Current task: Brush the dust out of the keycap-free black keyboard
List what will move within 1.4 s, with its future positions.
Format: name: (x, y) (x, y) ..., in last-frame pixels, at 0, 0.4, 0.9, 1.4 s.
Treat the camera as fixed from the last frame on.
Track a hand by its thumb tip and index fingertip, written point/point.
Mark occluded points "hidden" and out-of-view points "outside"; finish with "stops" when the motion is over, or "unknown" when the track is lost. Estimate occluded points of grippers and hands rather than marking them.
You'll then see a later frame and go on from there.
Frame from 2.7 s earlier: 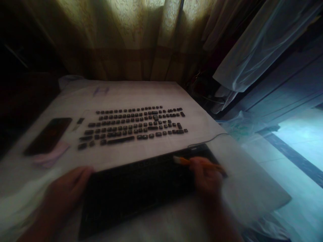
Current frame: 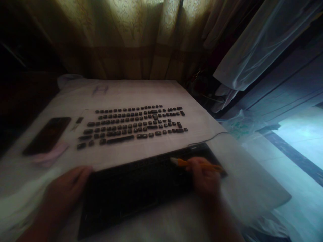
right hand: (193, 159)/(187, 164) (193, 159)/(191, 157) (189, 163)/(185, 161) (196, 164)/(188, 163)

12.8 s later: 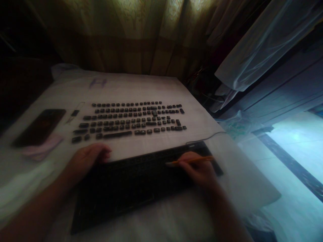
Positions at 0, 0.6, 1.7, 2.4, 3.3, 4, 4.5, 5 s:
small orange-handled brush: (189, 161) (192, 161) (184, 164) (184, 163) (185, 163) (188, 162) (184, 164) (189, 163)
right hand: (180, 161)/(178, 163) (182, 160)/(181, 162) (173, 165)/(171, 166) (174, 163)/(171, 165) (175, 163)/(172, 165) (179, 162)/(176, 163) (174, 164)/(171, 166) (179, 162)/(176, 164)

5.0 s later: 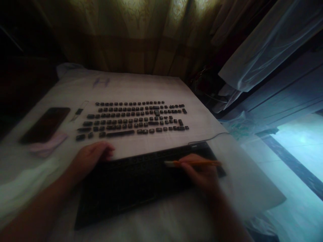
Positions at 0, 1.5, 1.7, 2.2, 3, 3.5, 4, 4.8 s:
small orange-handled brush: (192, 163) (184, 159) (183, 160) (181, 163) (179, 164) (183, 161) (180, 164) (180, 163)
right hand: (181, 162)/(179, 164) (174, 160)/(173, 162) (173, 161)/(171, 163) (171, 164)/(168, 166) (170, 164)/(167, 166) (173, 162)/(170, 164) (170, 165)/(167, 167) (171, 164)/(167, 167)

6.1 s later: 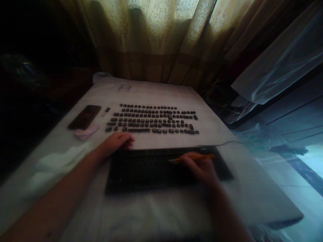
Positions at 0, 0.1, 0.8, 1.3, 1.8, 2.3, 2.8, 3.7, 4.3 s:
small orange-handled brush: (192, 158) (192, 158) (191, 158) (193, 159) (189, 163) (190, 145) (185, 148) (188, 148) (184, 149)
left hand: (133, 135)/(132, 141) (132, 135)/(132, 140) (119, 124)/(128, 127) (116, 122)/(126, 122) (116, 123)/(126, 122) (119, 127)/(125, 126) stops
right hand: (183, 157)/(181, 161) (185, 155)/(182, 159) (188, 158)/(182, 152) (186, 163)/(187, 155) (183, 166)/(184, 154) (190, 140)/(188, 143) (185, 143)/(183, 148) (188, 143)/(186, 147) (183, 145)/(182, 150)

